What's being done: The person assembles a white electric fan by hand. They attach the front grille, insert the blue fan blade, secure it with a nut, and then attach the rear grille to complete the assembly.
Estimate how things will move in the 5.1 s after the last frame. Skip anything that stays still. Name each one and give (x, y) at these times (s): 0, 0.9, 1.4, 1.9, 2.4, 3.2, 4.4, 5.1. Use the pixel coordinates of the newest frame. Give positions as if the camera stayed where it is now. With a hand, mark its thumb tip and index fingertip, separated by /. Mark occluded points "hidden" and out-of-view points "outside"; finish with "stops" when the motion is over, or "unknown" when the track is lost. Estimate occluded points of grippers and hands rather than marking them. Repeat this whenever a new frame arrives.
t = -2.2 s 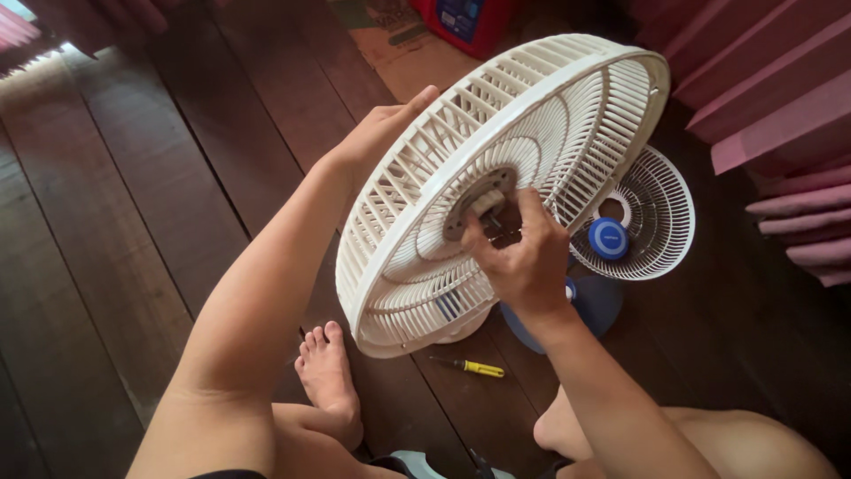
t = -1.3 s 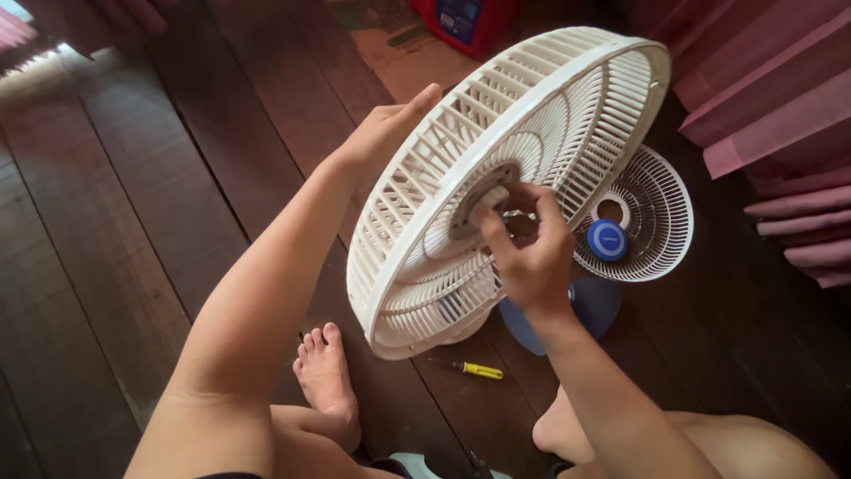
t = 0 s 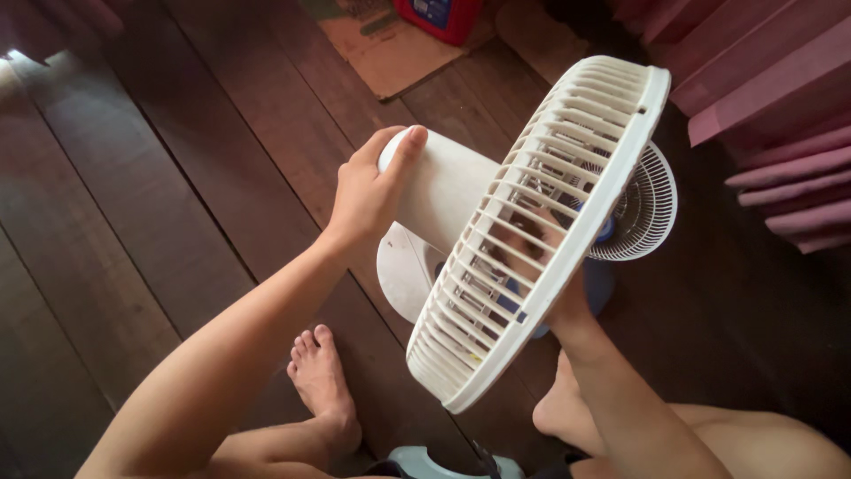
white electric fan with rear grille: (505, 220) (506, 221) (502, 220) (497, 215) (493, 216) (486, 218) (489, 227) (486, 228)
white plastic locking ring: hidden hidden hidden (566, 242) (557, 248) (545, 257) (550, 259) (551, 264)
right hand: (492, 240)/(498, 211) (481, 262)/(506, 217) (503, 259)/(536, 212) (531, 249)/(539, 194) (478, 243)/(500, 198) (537, 214)/(518, 243) (508, 202)/(497, 226) (557, 225)/(522, 235)

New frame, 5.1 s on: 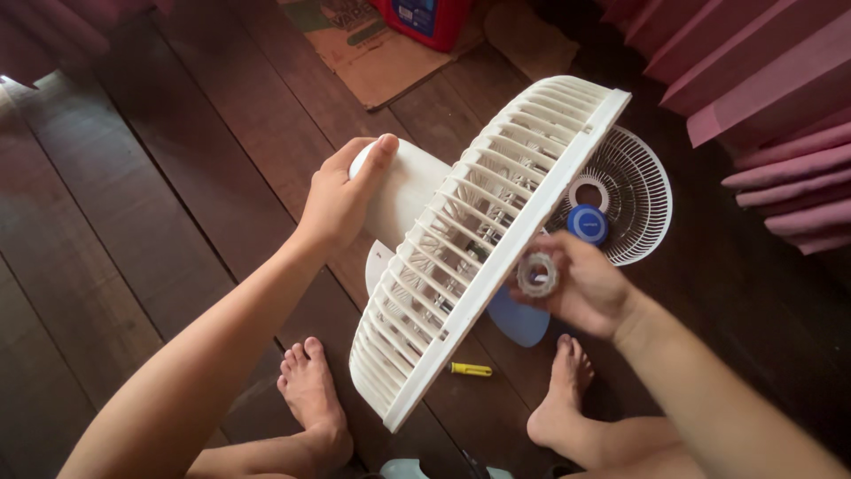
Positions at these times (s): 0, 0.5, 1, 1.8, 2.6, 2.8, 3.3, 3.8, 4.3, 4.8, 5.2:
white plastic locking ring: (537, 274) (528, 273) (510, 271) hidden hidden hidden hidden hidden hidden hidden hidden
right hand: (542, 235)/(508, 245) (538, 265)/(520, 247) (495, 294)/(522, 250) (454, 270)/(480, 232) (457, 261)/(471, 230) (458, 256)/(470, 231) (454, 266)/(476, 229) (456, 276)/(490, 228) (455, 271)/(481, 229) (463, 271)/(478, 228) (467, 267)/(482, 228)

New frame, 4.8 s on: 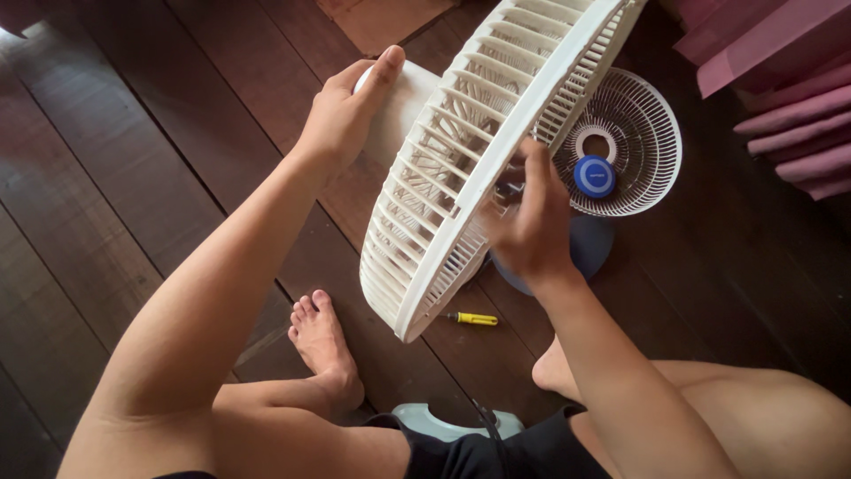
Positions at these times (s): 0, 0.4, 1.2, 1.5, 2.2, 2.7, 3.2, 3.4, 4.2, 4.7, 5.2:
right hand: (479, 182)/(492, 147) (481, 182)/(494, 149) (470, 224)/(494, 148) (468, 220)/(504, 149) (479, 162)/(479, 169) (440, 194)/(506, 158) (484, 152)/(465, 163) (463, 188)/(502, 129) (494, 148)/(466, 177) (450, 195)/(505, 170) (475, 181)/(491, 192)

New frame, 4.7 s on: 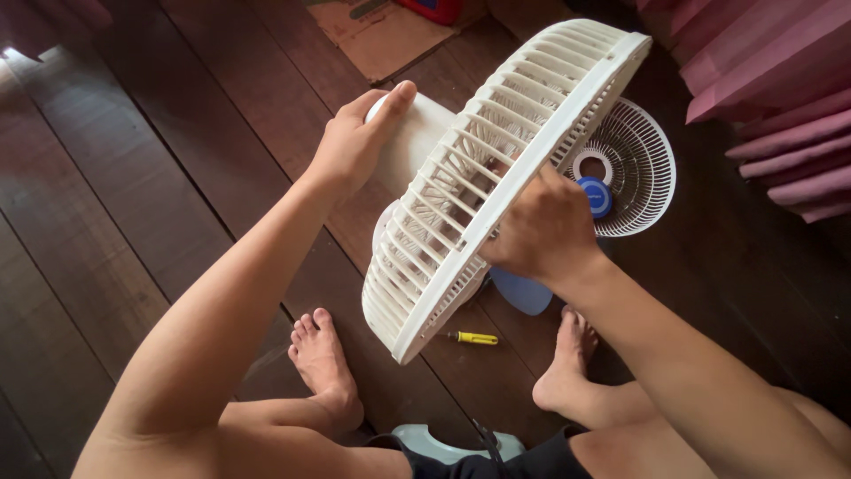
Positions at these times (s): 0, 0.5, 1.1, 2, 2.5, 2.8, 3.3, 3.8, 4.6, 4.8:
white electric fan with rear grille: (480, 181) (482, 181) (478, 183) (483, 205) (468, 182) (457, 178) (462, 196) (466, 197) (455, 227) (455, 227)
left hand: (408, 89)/(410, 106) (409, 89)/(407, 108) (410, 89)/(411, 109) (399, 408)/(364, 276) (300, 268)/(293, 207) (274, 235)/(283, 183) (303, 269)/(292, 200) (320, 315)/(291, 272) (465, 313)/(454, 304) (462, 315)/(452, 308)
right hand: (453, 217)/(506, 193) (476, 204)/(492, 215) (492, 188)/(466, 176) (592, 160)/(588, 144) (600, 187)/(604, 167) (602, 202)/(619, 187) (598, 218)/(607, 191) (597, 236)/(607, 211) (568, 254)/(564, 245) (557, 258)/(568, 240)

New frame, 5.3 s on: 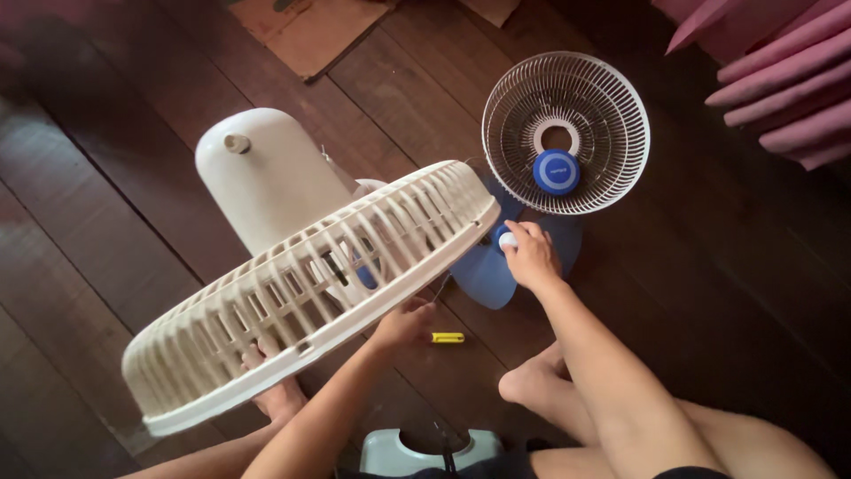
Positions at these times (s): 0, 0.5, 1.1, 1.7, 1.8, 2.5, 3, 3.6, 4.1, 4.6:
white electric fan with rear grille: (306, 263) (306, 263) (306, 263) (306, 263) (306, 263) (306, 263) (315, 249) (288, 227) (253, 176) (246, 183)
blue fan blade: (508, 239) (508, 239) (508, 239) (514, 243) (511, 242) (507, 249) (502, 275) (530, 294) (347, 239) (320, 221)
white blade cap nut: (508, 241) (514, 246) (518, 298) (512, 308) stops
left hand: (432, 302)/(432, 304) (424, 304)/(423, 308) (421, 304)/(419, 304) (317, 323)/(338, 324) (275, 332)/(320, 333) (246, 361)/(256, 345) (178, 404)/(187, 322) (49, 350)/(107, 255) outside/(113, 234) outside/(108, 243)
right hand: (504, 246)/(506, 220) (513, 251)/(514, 237) (513, 295)/(526, 291) (503, 252)/(531, 230) (495, 253)/(524, 225) (482, 261)/(520, 233) (474, 286)/(523, 268) (482, 320)/(571, 300) (316, 300)/(339, 235) (292, 274)/(304, 208)

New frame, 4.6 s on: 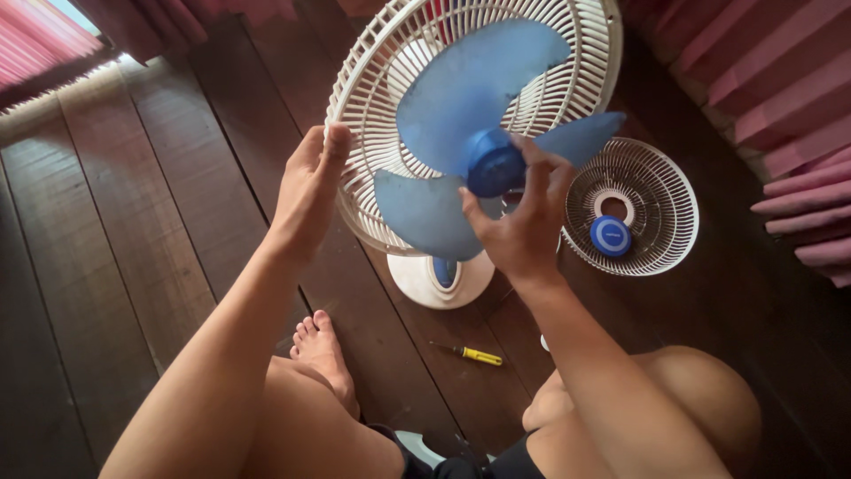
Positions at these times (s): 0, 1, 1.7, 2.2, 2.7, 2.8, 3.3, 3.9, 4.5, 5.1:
white electric fan with rear grille: (472, 117) (476, 110) (474, 105) (472, 107) (485, 124) (483, 124) (485, 129) (478, 126) stops
blue fan blade: (493, 162) (485, 146) (479, 136) (479, 136) (480, 153) (482, 153) (489, 163) (481, 159) stops
right hand: (463, 193)/(514, 135) (468, 182)/(498, 118) (494, 197)/(509, 173) (509, 200)/(518, 178) (466, 193)/(523, 153) (454, 191)/(522, 147) (457, 184)/(521, 144) (477, 239)/(479, 237) (521, 320)/(531, 300) (526, 348)/(545, 325)

